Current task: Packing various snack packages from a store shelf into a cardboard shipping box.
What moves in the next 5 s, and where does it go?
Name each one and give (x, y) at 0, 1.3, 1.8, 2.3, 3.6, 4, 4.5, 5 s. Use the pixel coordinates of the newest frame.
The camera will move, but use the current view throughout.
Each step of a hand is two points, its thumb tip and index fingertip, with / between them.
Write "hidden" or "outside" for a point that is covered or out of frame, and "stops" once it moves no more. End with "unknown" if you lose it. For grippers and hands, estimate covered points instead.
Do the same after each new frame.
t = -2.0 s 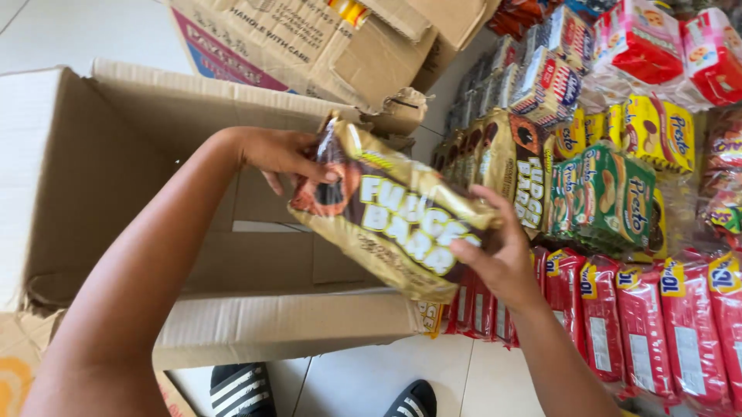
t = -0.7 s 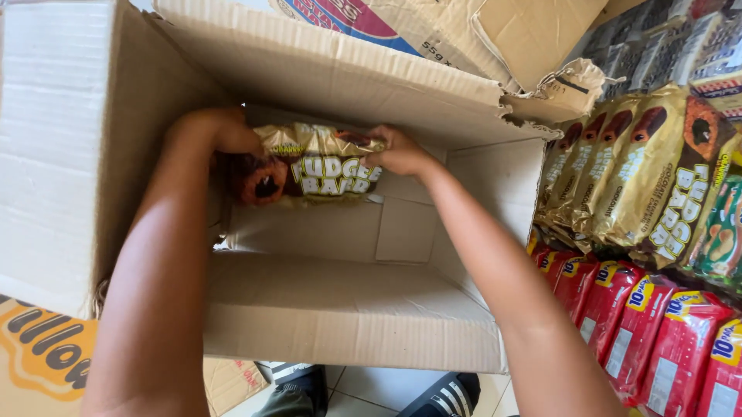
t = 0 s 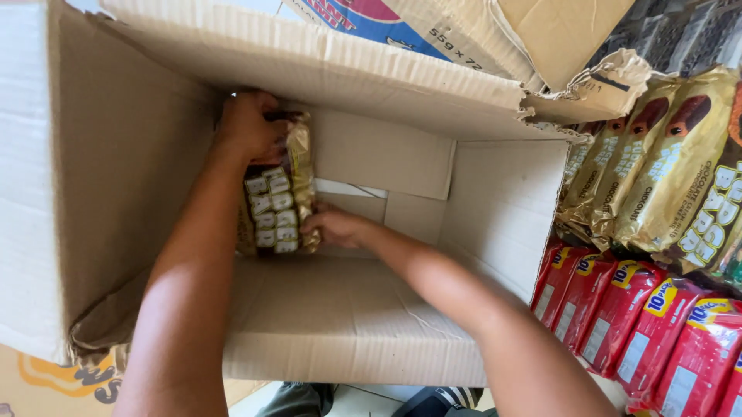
gold Fudgee Barr chocolate pack: (276, 185) (291, 176) (281, 183) (336, 253) (336, 253) (336, 253) (336, 253) hidden
gold Fudgee Barr chocolate pack: (701, 174) (701, 174) (701, 174) (701, 174) (639, 182) (646, 215) (717, 336) (330, 251)
left hand: (287, 129)/(281, 103) (275, 125)/(274, 104) (303, 141)/(286, 119) (692, 267)/(679, 227) (634, 179)/(605, 159) (658, 205)/(627, 190) outside/(738, 281) (307, 252)/(287, 220)
right hand: (300, 228)/(299, 202) (298, 231)/(298, 222) (319, 230)/(316, 205) (711, 234)/(723, 215) (672, 227)/(674, 221) (686, 245)/(668, 231) outside (382, 254)/(370, 233)

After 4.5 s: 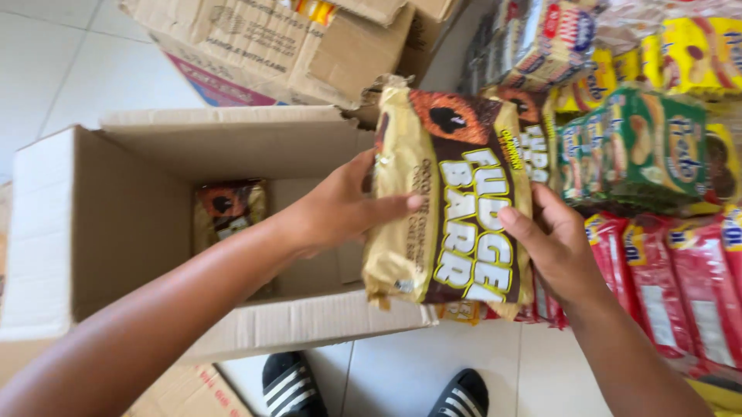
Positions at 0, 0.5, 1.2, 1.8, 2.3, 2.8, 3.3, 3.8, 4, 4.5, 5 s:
gold Fudgee Barr chocolate pack: (450, 199) (243, 241) (224, 234) (226, 229) (216, 223) (221, 216) stops
gold Fudgee Barr chocolate pack: (527, 137) (527, 137) (527, 137) (527, 137) (527, 137) (527, 137) (497, 130) (483, 138) (477, 148) (492, 171) (482, 151)
left hand: (422, 200)/(418, 157) (214, 233)/(215, 231) (207, 252)/(196, 238) (220, 259)/(206, 224) (213, 229)/(200, 223) (467, 159)/(463, 121) (457, 156)/(434, 123) (450, 153)/(430, 147) (461, 155)/(442, 134) (481, 176)/(461, 161) (449, 165)/(430, 130)
right hand: (506, 211)/(497, 188) (280, 237)/(283, 234) (253, 247)/(254, 240) (252, 237)/(263, 208) (261, 209)/(259, 193) (488, 162)/(484, 147) (504, 168)/(521, 154) (497, 175)/(519, 165) (496, 176)/(519, 167) (513, 178)/(508, 180) (538, 167)/(525, 143)

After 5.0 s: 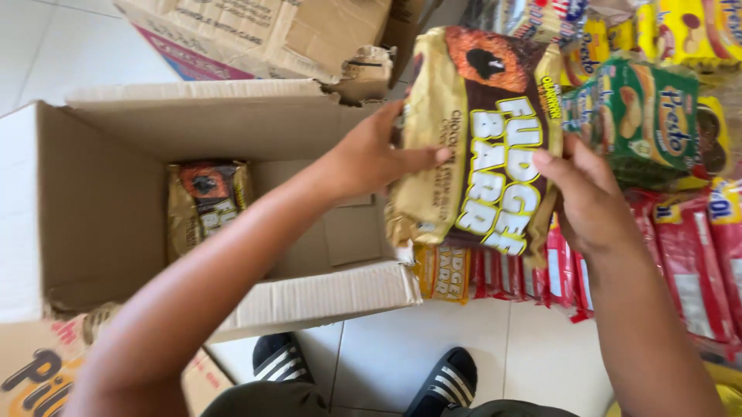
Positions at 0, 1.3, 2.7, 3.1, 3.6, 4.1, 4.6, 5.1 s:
gold Fudgee Barr chocolate pack: (481, 141) (215, 223) (193, 218) (186, 210) stops
gold Fudgee Barr chocolate pack: (489, 107) (489, 107) (489, 107) (489, 107) (476, 110) (473, 121) (465, 135) (466, 138)
left hand: (446, 159)/(425, 122) (195, 244)/(164, 221) (216, 223)/(186, 194) (440, 147)/(442, 118) (468, 136)/(443, 116) (451, 120)/(421, 119) (443, 138)/(420, 125) (468, 130)/(454, 136)
right hand: (541, 156)/(527, 131) (240, 233)/(239, 213) (245, 187)/(241, 173) (460, 112)/(457, 99) (478, 144)/(498, 133) (478, 154)/(503, 144) (480, 151)/(493, 146) (495, 144)/(479, 149)

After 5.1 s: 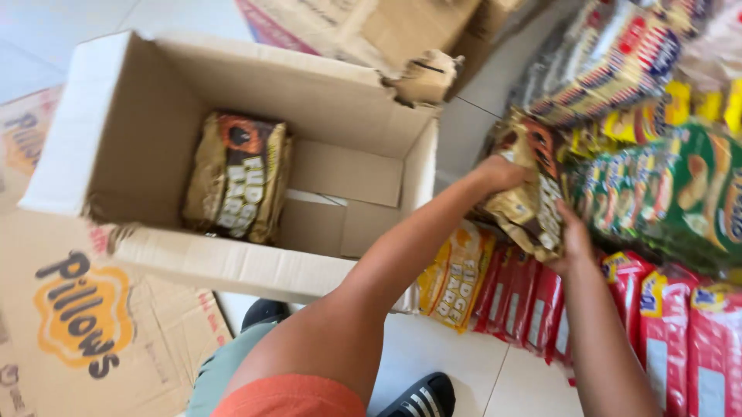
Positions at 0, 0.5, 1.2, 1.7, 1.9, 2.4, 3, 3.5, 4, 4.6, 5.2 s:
gold Fudgee Barr chocolate pack: (527, 185) (484, 149) (245, 179) (239, 182) (234, 176) (237, 177) (213, 171) (229, 168) stops
gold Fudgee Barr chocolate pack: hidden hidden (504, 175) (504, 175) (504, 175) (504, 175) (504, 175) (504, 175) (510, 172) (476, 190) (471, 203)
left hand: (532, 178)/(514, 179) (451, 182)/(446, 109) (217, 196)/(190, 152) (205, 192)/(188, 154) (200, 194)/(196, 162) (218, 190)/(204, 164) (212, 180)/(196, 145) (490, 190)/(486, 154) (506, 185)/(477, 165) (482, 189)/(438, 169) (459, 188)/(440, 190)
right hand: (557, 201)/(537, 200) (505, 201)/(501, 168) (268, 196)/(275, 182) (260, 190)/(264, 178) (258, 183)/(259, 178) (260, 172)/(262, 172) (271, 173)/(286, 162) (521, 176)/(524, 170) (514, 200)/(524, 194) (501, 208)/(520, 209) (505, 203)/(498, 205)

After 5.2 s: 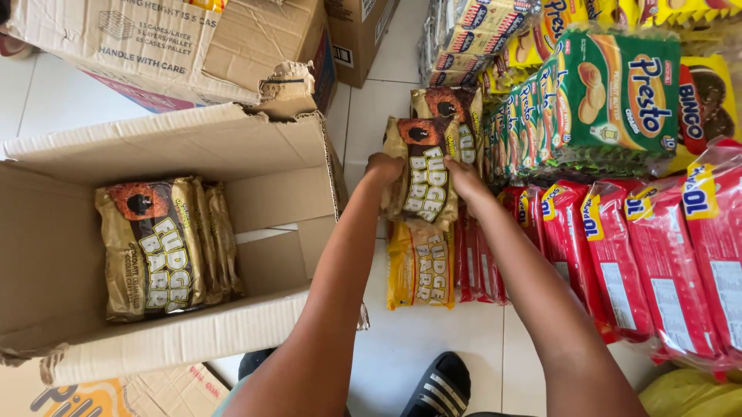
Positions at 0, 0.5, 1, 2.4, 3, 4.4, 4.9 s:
gold Fudgee Barr chocolate pack: (420, 169) (455, 130) (291, 101) (130, 246) (132, 249) (139, 243) (139, 243)
gold Fudgee Barr chocolate pack: (456, 122) (456, 122) (456, 122) (456, 122) (456, 122) (442, 127) (418, 161)
left hand: (403, 158)/(388, 166) (425, 115)/(417, 129) (238, 136)/(207, 76) (129, 265)/(85, 240) (156, 273)/(93, 248) (426, 164)/(401, 160) (392, 160)/(380, 174)
right hand: (445, 158)/(443, 161) (484, 114)/(486, 117) (344, 156)/(347, 115) (182, 258)/(212, 218) (172, 267)/(188, 237) (443, 145)/(460, 133) (438, 154)/(469, 143)

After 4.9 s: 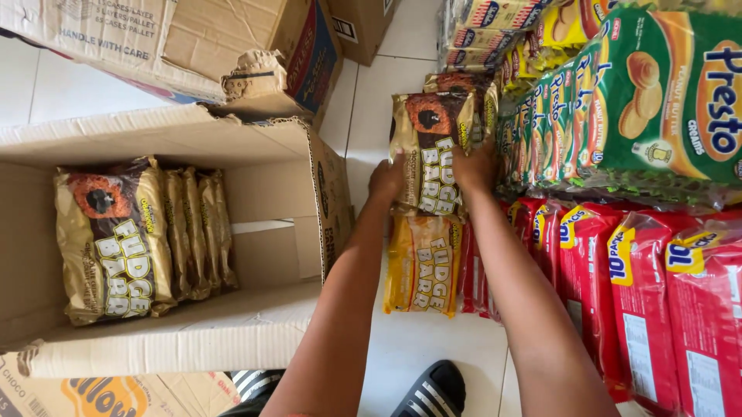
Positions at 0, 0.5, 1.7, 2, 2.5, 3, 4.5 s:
gold Fudgee Barr chocolate pack: (431, 153) (431, 146) (98, 240) (108, 246) (100, 244) (100, 244) (81, 228)
gold Fudgee Barr chocolate pack: (470, 93) (470, 93) (470, 93) (470, 93) (470, 93) (470, 93) (460, 115)
left hand: (401, 153)/(390, 166) (422, 128)/(393, 133) (32, 265)/(41, 258) (44, 263)/(48, 257) (36, 270)/(13, 244) (79, 257)/(18, 226) (437, 122)/(420, 125)
right hand: (453, 148)/(493, 134) (449, 147)/(455, 152) (118, 250)/(123, 219) (124, 249)/(149, 214) (109, 263)/(140, 218) (112, 253)/(134, 223) (467, 136)/(486, 127)

